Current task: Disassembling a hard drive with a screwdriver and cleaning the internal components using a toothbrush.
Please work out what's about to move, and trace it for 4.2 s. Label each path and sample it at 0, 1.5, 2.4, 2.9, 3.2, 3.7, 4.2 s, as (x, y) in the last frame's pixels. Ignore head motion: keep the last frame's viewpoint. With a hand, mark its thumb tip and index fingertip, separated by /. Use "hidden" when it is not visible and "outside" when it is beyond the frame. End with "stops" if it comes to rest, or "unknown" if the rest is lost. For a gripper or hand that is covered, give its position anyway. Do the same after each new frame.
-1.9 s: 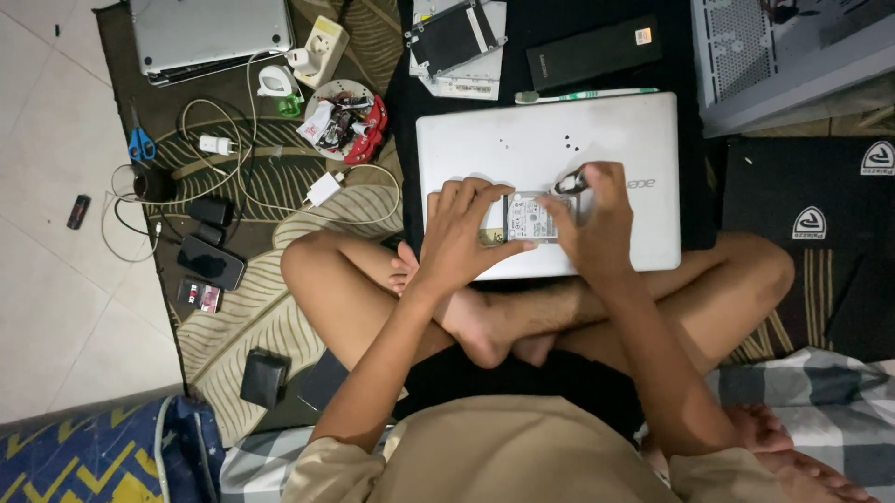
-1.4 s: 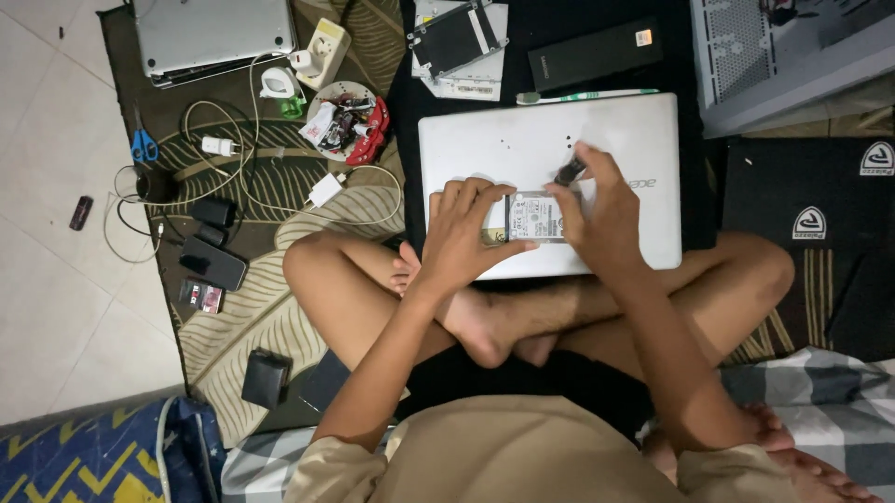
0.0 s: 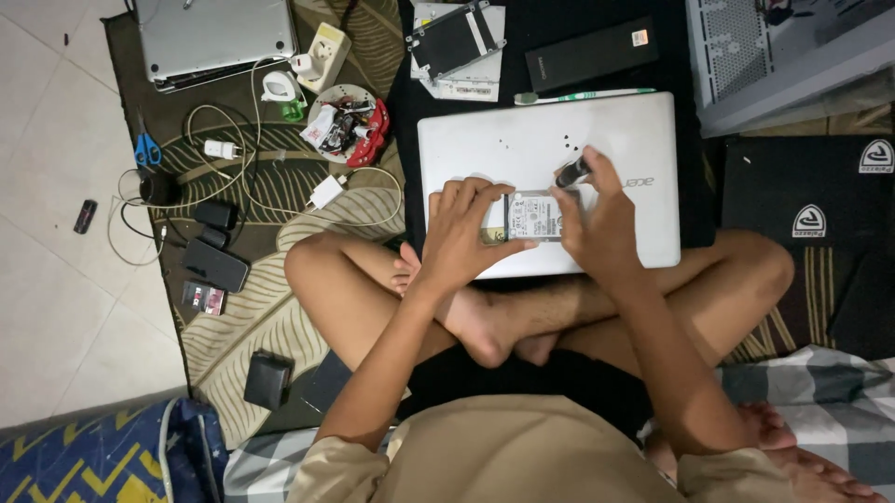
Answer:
black and white screwdriver: (571, 173) (647, 178) (653, 179) (637, 217) (594, 218) (570, 227) (554, 239)
left hand: (532, 247)/(512, 192) (504, 148)/(505, 148) (540, 233)/(535, 193) (536, 243)/(533, 188) (534, 243)/(531, 186) stops
right hand: (554, 191)/(590, 150) (619, 187)/(721, 150) (621, 180)/(725, 159) (610, 228)/(688, 199) (566, 231)/(645, 197) (546, 240)/(594, 209) (543, 244)/(564, 228)

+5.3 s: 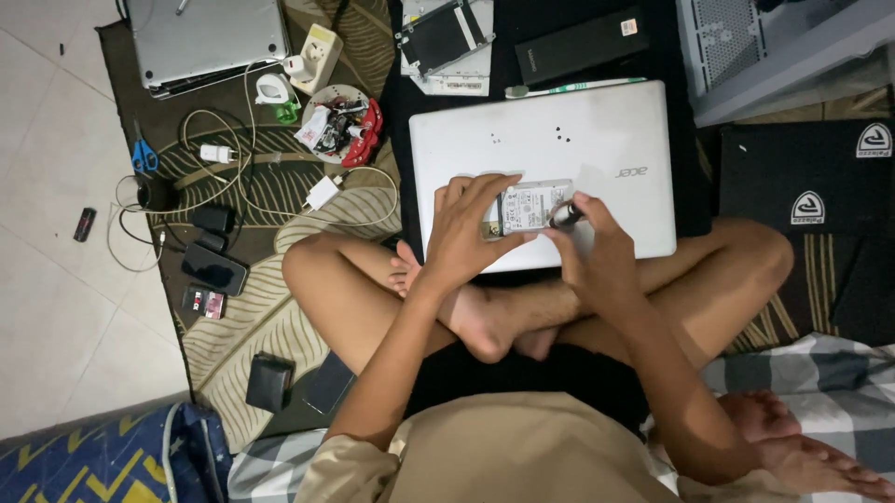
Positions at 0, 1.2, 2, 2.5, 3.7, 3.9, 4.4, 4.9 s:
black and white screwdriver: (565, 215) (561, 217) (561, 218) (597, 204) (657, 176) stops
silver laptop hard drive: (536, 207) (537, 206) (536, 208) (538, 207) (554, 209) stops
left hand: (531, 239)/(522, 178) (534, 240)/(532, 203) (533, 240)/(529, 205) (537, 241)/(534, 212) (551, 219)/(548, 215) (519, 168)/(521, 166) (512, 140)/(510, 141) (547, 233)/(516, 183)
right hand: (546, 233)/(574, 196) (550, 231)/(571, 195) (550, 236)/(573, 199) (572, 222)/(641, 177) (633, 183)/(730, 147) stops

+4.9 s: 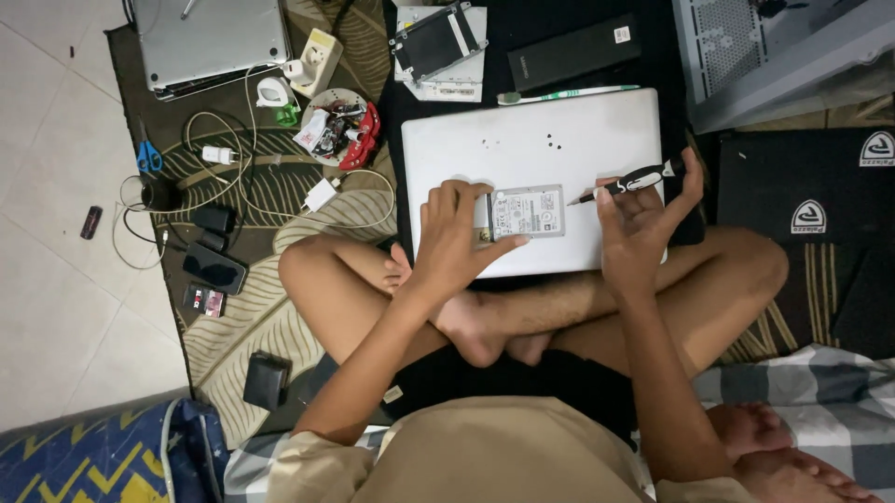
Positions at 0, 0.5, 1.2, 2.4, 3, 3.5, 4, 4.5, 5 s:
black and white screwdriver: (629, 182) (626, 182) (601, 191) (575, 205) (603, 197) (604, 194) (578, 212) (566, 195) (569, 195)
right hand: (604, 187)/(701, 149) (602, 190)/(689, 158) (579, 199)/(661, 160) (556, 213)/(607, 182) (585, 205)/(657, 178) (580, 206)/(652, 177) (561, 211)/(610, 184) (549, 209)/(577, 180) (551, 214)/(584, 174)

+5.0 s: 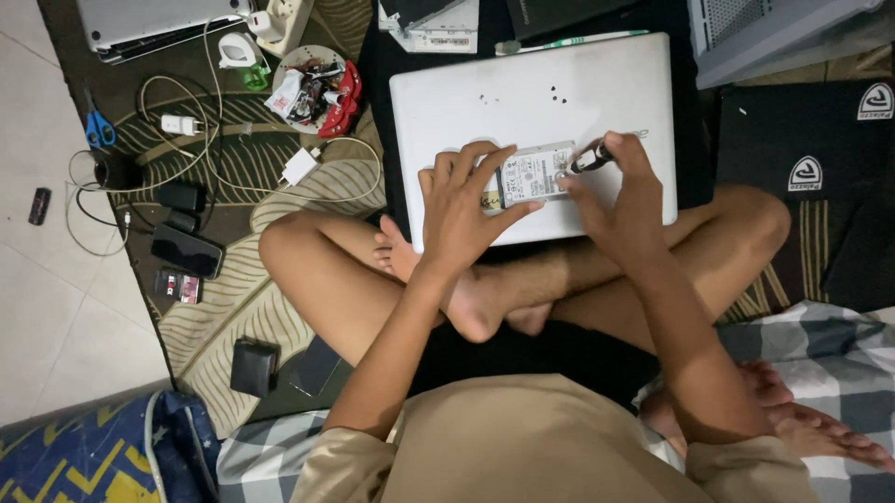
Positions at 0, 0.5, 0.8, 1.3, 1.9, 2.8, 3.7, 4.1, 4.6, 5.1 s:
black and white screwdriver: (590, 156) (588, 155) (592, 152) (594, 152) (592, 145) (587, 144) (647, 137) (663, 135) stops
silver laptop hard drive: (536, 173) (536, 174) (535, 173) (536, 173) (537, 174) (537, 172) (548, 170) (557, 170) stops
left hand: (540, 205)/(517, 150) (538, 207)/(516, 151) (537, 206)/(516, 150) (538, 205)/(516, 149) (538, 206)/(515, 149) (537, 204)/(513, 148) (553, 194)/(544, 162) (577, 182)/(570, 174) (577, 170)/(570, 171) (497, 87)/(489, 90)
right hand: (569, 178)/(608, 132) (569, 177)/(608, 130) (568, 173)/(617, 116) (566, 177)/(622, 120) (574, 170)/(614, 114) (567, 168)/(604, 117) (627, 144)/(721, 98) (641, 143)/(737, 101) (640, 144)/(736, 105) (635, 147)/(732, 106)

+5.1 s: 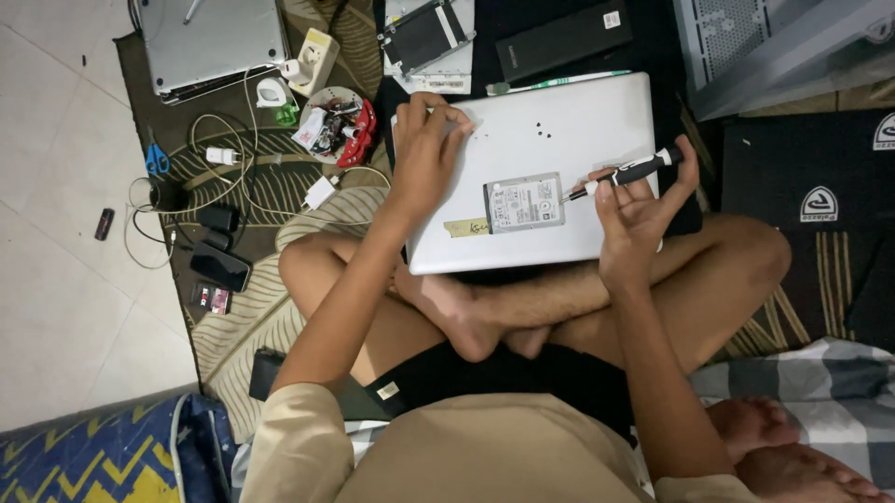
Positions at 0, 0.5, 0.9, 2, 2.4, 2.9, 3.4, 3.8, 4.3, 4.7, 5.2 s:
black and white screwdriver: (625, 173) (621, 172) (623, 174) (616, 175) (595, 153) (590, 153) (588, 156) (559, 168) (558, 175) (570, 168) (570, 169)
silver laptop hard drive: (524, 203) (524, 203) (522, 204) (505, 203) stops
left hand: (469, 126)/(463, 128) (472, 132)/(471, 132) (512, 225)/(483, 185) (513, 235)/(495, 169) (515, 242)/(508, 182) stops
right hand: (600, 181)/(689, 144) (595, 181)/(684, 142) (599, 178)/(687, 142) (597, 178)/(681, 147) (578, 154)/(657, 111) (569, 159)/(640, 116) (569, 167)/(633, 124) (534, 179)/(573, 145) (530, 184)/(571, 155) (546, 181)/(590, 149) (548, 180)/(592, 145)

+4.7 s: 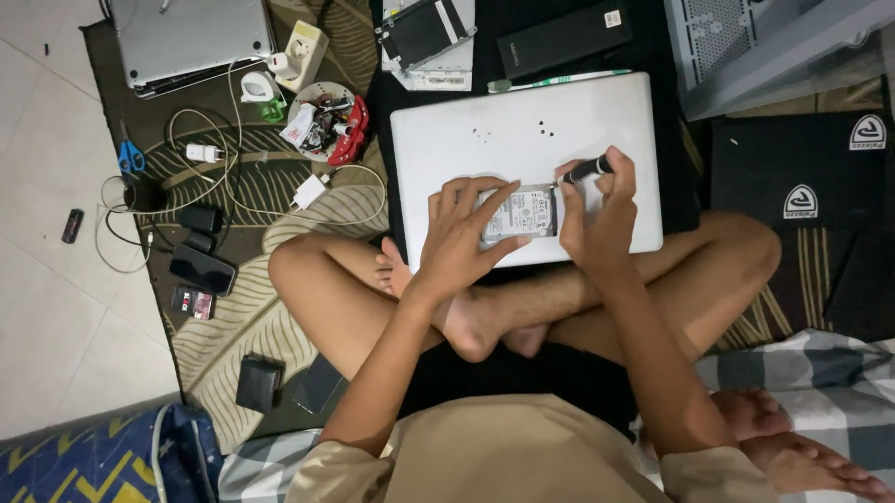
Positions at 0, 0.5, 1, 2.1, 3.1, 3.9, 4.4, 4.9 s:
black and white screwdriver: (585, 170) (585, 172) (586, 172) (590, 167) (640, 146) (649, 142) stops
left hand: (524, 241)/(519, 185) (524, 241)/(520, 184) (525, 241)/(520, 184) (524, 239)/(520, 182) (553, 194)/(554, 185) (562, 172)/(547, 169) (564, 172)/(545, 165) (554, 170)/(541, 172)
right hand: (560, 183)/(607, 152) (562, 182)/(610, 148) (561, 184)/(613, 149) (565, 179)/(622, 141) (621, 148)/(714, 113) (627, 146)/(717, 113) stops

